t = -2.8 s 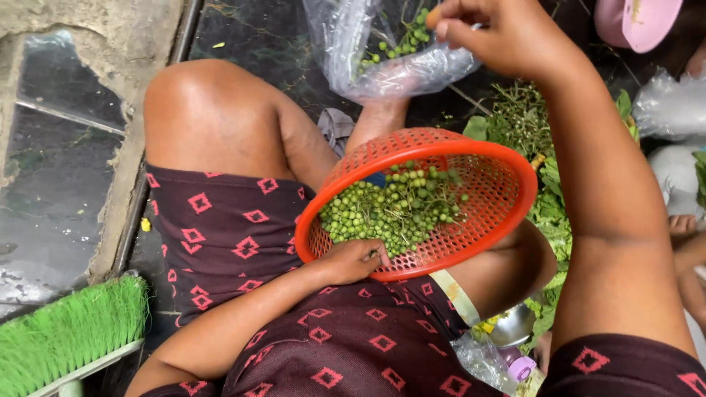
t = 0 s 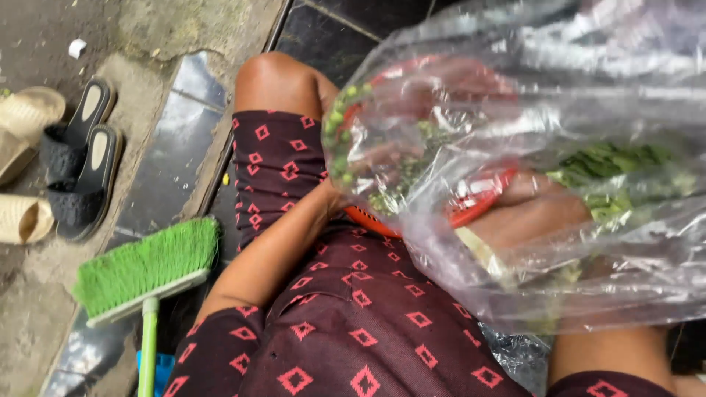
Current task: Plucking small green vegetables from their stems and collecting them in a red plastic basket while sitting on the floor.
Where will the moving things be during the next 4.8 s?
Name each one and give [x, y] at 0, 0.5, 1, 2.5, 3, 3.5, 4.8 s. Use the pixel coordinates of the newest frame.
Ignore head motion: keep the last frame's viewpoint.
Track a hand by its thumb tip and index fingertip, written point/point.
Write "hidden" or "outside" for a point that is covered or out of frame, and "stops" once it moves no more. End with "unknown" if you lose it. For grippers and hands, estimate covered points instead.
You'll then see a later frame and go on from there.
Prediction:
red plastic basket: [425, 149] [442, 144] [456, 138] [424, 148] stops
clear plastic bag: hidden [472, 153] hidden [499, 187] hidden hidden outside
sprig of small green berries: hidden hidden hidden hidden [376, 170] [375, 179] [388, 184]
left hand: [390, 175]/[416, 149] [380, 137]/[388, 116] [415, 98]/[423, 78] [367, 147]/[373, 151] [365, 169]/[373, 169] [372, 190]/[378, 170] [374, 185]/[382, 172]

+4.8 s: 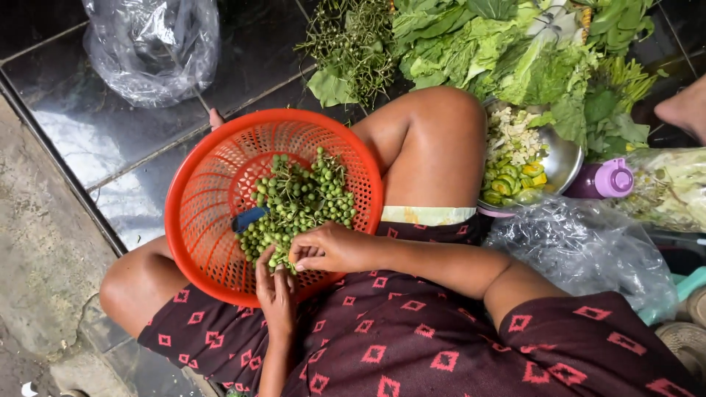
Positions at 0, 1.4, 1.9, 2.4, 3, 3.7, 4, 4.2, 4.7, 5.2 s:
sprig of small green berries: [282, 262] [282, 259] [281, 253] [278, 248] [293, 243] [296, 251] [303, 254] [281, 247] [295, 246] [291, 250]
left hand: [280, 266]/[275, 248] [280, 254]/[285, 252] [279, 248]/[284, 245] [268, 242]/[274, 238] [279, 239]/[283, 233] [291, 244]/[293, 241] [299, 246]/[302, 244] [267, 244]/[274, 240] [286, 241]/[289, 237] [287, 244]/[290, 243]
right hand: [299, 267]/[293, 265] [289, 256]/[290, 255] [294, 247]/[310, 251] [302, 295]/[310, 292] [302, 256]/[317, 254] [305, 251]/[307, 253] [311, 260]/[314, 260] [316, 288]/[320, 295] [295, 248]/[308, 256] [298, 258]/[316, 260]

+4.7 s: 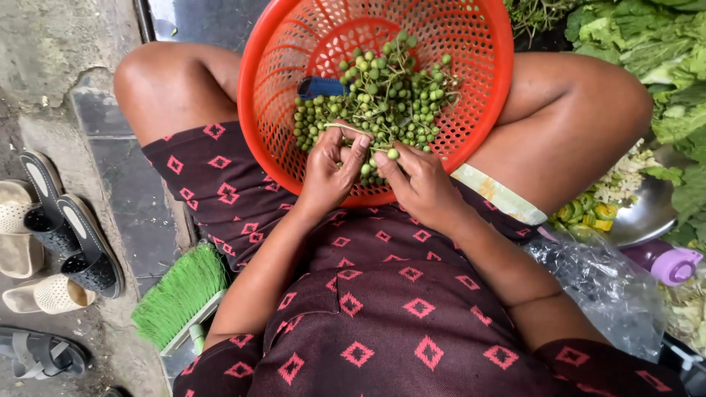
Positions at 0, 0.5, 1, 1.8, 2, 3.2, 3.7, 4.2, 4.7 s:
sprig of small green berries: [375, 151] [368, 153] [354, 149] [362, 156] [345, 150] [341, 154] [356, 162] [351, 162] [330, 158]
left hand: [366, 140]/[370, 138] [366, 143]/[367, 144] [352, 140]/[356, 138] [358, 144]/[360, 145] [344, 138]/[350, 140] [333, 139]/[341, 143] [348, 148]/[356, 150] [354, 153]/[358, 155] [325, 141]/[337, 147]
right hand: [378, 155]/[382, 171] [375, 167]/[388, 180] [378, 188]/[371, 202] [362, 173]/[366, 167] [372, 187]/[367, 199] [388, 184]/[379, 195] [361, 175]/[369, 178] [350, 224]/[358, 225] [366, 165]/[354, 146]

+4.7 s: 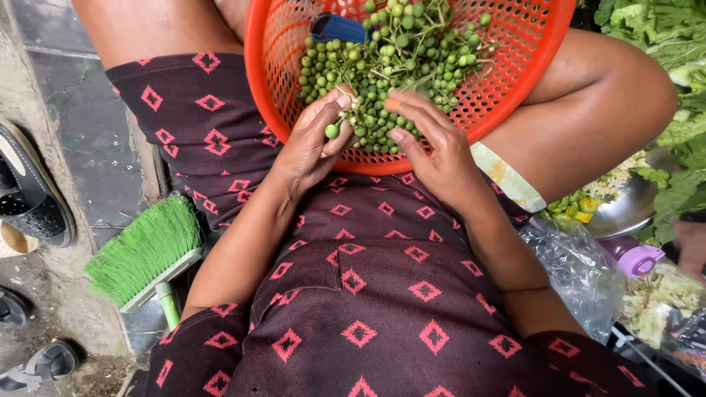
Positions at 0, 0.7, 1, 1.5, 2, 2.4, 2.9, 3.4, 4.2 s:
sprig of small green berries: [349, 117] [363, 129] [367, 130] [346, 111] [361, 120] [376, 147] [362, 129] [369, 132] [372, 118]
left hand: [346, 96]/[358, 105] [362, 114]/[371, 122] [365, 112]/[372, 124] [343, 90]/[357, 100] [355, 101]/[366, 105] [374, 129]/[379, 142] [364, 115]/[374, 121] [360, 116]/[376, 120] [370, 101]/[369, 115]
right hand: [394, 130]/[384, 106] [386, 127]/[375, 115] [387, 134]/[381, 122] [395, 153]/[385, 119] [369, 134]/[373, 128] [383, 158]/[394, 157] [395, 149]/[395, 104] [390, 141]/[388, 126] [420, 146]/[415, 122]

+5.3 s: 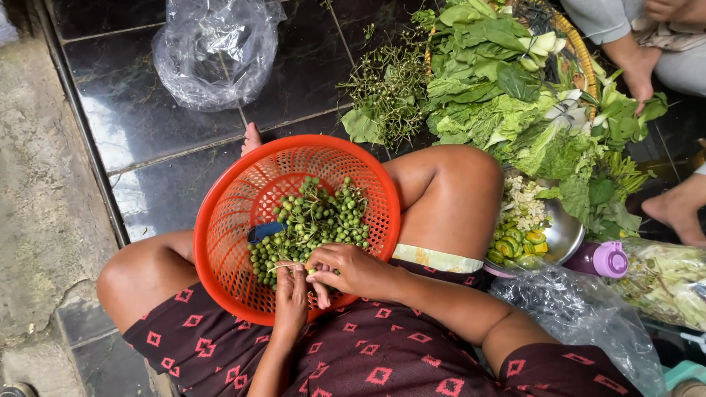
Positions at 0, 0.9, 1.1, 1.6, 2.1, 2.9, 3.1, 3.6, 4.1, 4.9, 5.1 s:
sprig of small green berries: [306, 271] [326, 281] [340, 267] [379, 240] [316, 282] [320, 285] [318, 287] [294, 285] [333, 262] [306, 262] [310, 274]
left hand: [299, 265]/[305, 272] [326, 286]/[333, 284] [316, 282]/[326, 267] [306, 280]/[316, 267] [309, 281]/[320, 271] [316, 292]/[320, 287] [314, 292]/[317, 289] [291, 286]/[294, 284] [316, 292]/[315, 280] [298, 283]/[290, 266] [310, 282]/[306, 267]
right hand: [311, 280]/[311, 269] [319, 304]/[298, 266] [338, 279]/[317, 253] [365, 218]/[347, 209] [325, 280]/[303, 253] [331, 285]/[328, 292] [330, 281]/[331, 295] [328, 327]/[338, 336] [342, 279]/[326, 249] [312, 265]/[305, 261] [313, 277]/[307, 279]

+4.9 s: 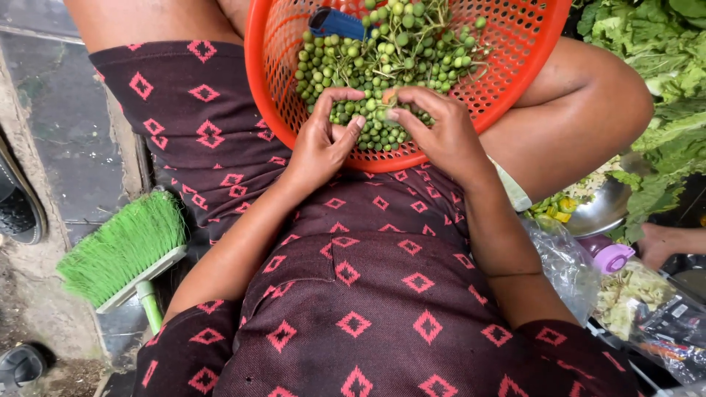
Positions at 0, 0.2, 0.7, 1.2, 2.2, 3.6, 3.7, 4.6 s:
sprig of small green berries: [386, 104] [380, 121] [385, 123] [371, 124] [369, 135] [367, 128] [369, 134] [368, 120]
left hand: [358, 122]/[359, 95] [370, 129]/[375, 109] [370, 131]/[373, 118] [363, 126]/[363, 119] [360, 126]/[367, 129] [360, 115]/[363, 120] [367, 125]/[372, 131] [381, 117]/[380, 122]
right hand: [391, 112]/[385, 102] [389, 128]/[380, 126] [395, 131]/[396, 109] [380, 127]/[381, 122] [374, 145]/[384, 143] [370, 143]/[377, 149] [371, 148]/[377, 162] [376, 131]/[362, 133]

